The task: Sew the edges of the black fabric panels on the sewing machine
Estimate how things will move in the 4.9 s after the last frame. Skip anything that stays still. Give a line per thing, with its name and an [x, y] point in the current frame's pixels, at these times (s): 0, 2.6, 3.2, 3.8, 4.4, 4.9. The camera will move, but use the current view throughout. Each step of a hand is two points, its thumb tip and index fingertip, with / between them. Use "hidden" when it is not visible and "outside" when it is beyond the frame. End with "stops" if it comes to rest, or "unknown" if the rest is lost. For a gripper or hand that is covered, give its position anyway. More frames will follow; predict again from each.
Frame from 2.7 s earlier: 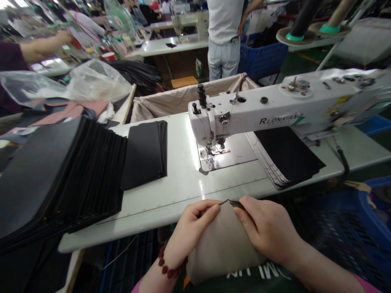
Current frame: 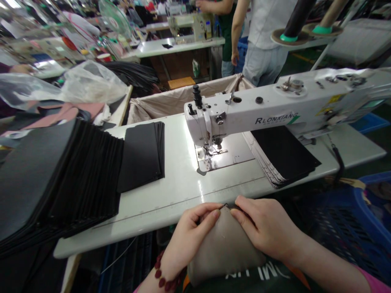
taupe fabric piece: [221, 246] outside hidden hidden hidden hidden
black fabric panel: hidden [212, 232] [215, 242] [214, 238] [216, 238] [204, 234]
thread snips: hidden hidden [272, 192] [239, 203] [243, 191] [242, 202]
left hand: [219, 212]/[224, 205] [192, 186]/[186, 192] [207, 203]/[203, 218] [209, 205]/[203, 218] [209, 206]/[207, 217] [192, 197]/[191, 209]
right hand: [236, 212]/[243, 219] [327, 237]/[321, 231] [253, 192]/[254, 200] [224, 199]/[225, 198] [225, 190]/[226, 193] [222, 211]/[224, 203]

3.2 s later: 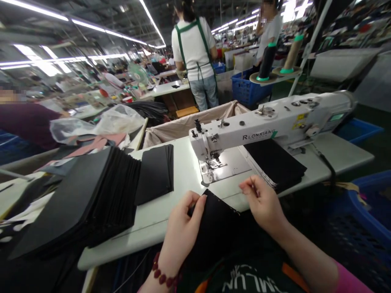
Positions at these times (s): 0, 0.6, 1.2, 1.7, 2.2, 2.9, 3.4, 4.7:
black fabric panel: [213, 228] [213, 228] [214, 228] [205, 226] [208, 232] [209, 232] [204, 232] [164, 197]
thread snips: [254, 188] [231, 199] [234, 190] [235, 200] [242, 189] [242, 189] [237, 203] [199, 211]
left hand: [206, 199]/[203, 212] [208, 202]/[205, 213] [209, 204]/[208, 213] [195, 197]/[195, 208] [200, 204]/[202, 199] [199, 204]/[199, 196] [197, 204]/[197, 195] [159, 160]/[155, 157]
right hand: [239, 189]/[242, 196] [219, 197]/[221, 197] [220, 190]/[221, 194] [219, 208]/[221, 203] [229, 191]/[228, 193] [228, 192]/[228, 196] [224, 201]/[223, 199] [194, 218]/[196, 228]

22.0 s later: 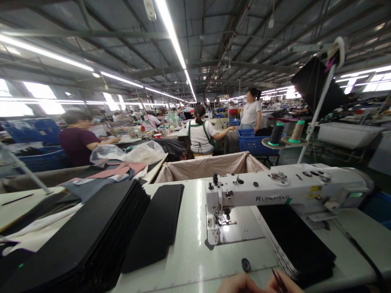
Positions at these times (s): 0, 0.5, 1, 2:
thread snips: hidden hidden [273, 278] [286, 278]
metal bobbin case: hidden hidden outside [268, 271]

